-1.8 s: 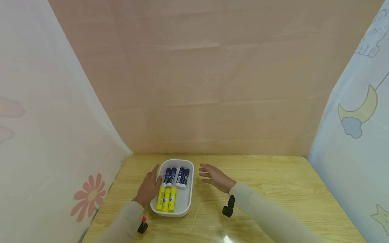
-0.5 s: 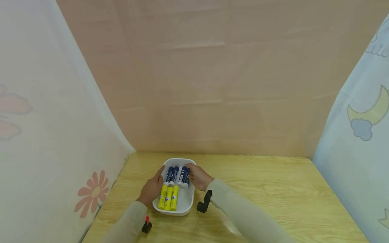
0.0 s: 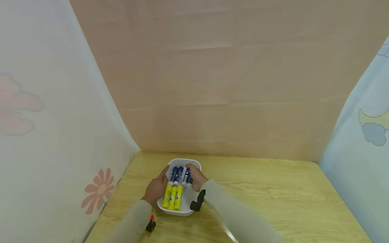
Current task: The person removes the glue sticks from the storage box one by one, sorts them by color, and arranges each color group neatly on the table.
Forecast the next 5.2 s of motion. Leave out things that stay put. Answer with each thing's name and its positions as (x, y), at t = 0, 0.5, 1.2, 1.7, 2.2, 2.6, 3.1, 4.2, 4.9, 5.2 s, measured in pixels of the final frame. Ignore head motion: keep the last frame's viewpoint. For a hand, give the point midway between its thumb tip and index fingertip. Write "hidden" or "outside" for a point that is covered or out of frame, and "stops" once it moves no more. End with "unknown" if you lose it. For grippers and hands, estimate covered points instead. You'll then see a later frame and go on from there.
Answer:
dark blue glue stick: (189, 178) (188, 178) (185, 177) (186, 176) (186, 177) (186, 177) (186, 176) (184, 174) stops
right hand: (192, 169) (191, 171) (188, 169) (188, 169) (188, 171) (189, 173) (189, 176) (187, 175) stops

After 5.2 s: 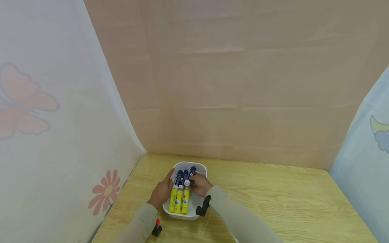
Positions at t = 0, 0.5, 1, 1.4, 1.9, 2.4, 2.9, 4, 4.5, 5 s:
dark blue glue stick: (190, 175) (190, 174) (201, 171) (217, 175) (221, 179) (222, 183) (221, 184) stops
right hand: (192, 178) (194, 172) (205, 167) (220, 170) (226, 175) (226, 179) (226, 182) (226, 183) (226, 182) (231, 177)

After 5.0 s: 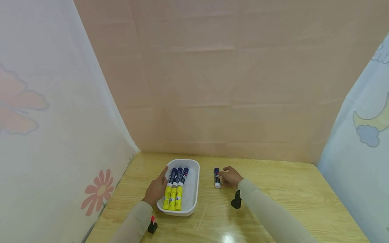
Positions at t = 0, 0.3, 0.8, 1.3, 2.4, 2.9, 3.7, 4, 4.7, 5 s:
right hand: (225, 173) (224, 169) (218, 164) (209, 160) (195, 163) (195, 167) (194, 167) unknown

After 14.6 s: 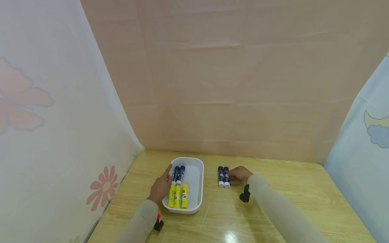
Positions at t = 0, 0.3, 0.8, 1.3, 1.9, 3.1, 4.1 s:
right hand: (232, 175) (233, 175) (234, 172) (226, 162) (196, 163) (191, 167) (190, 171)

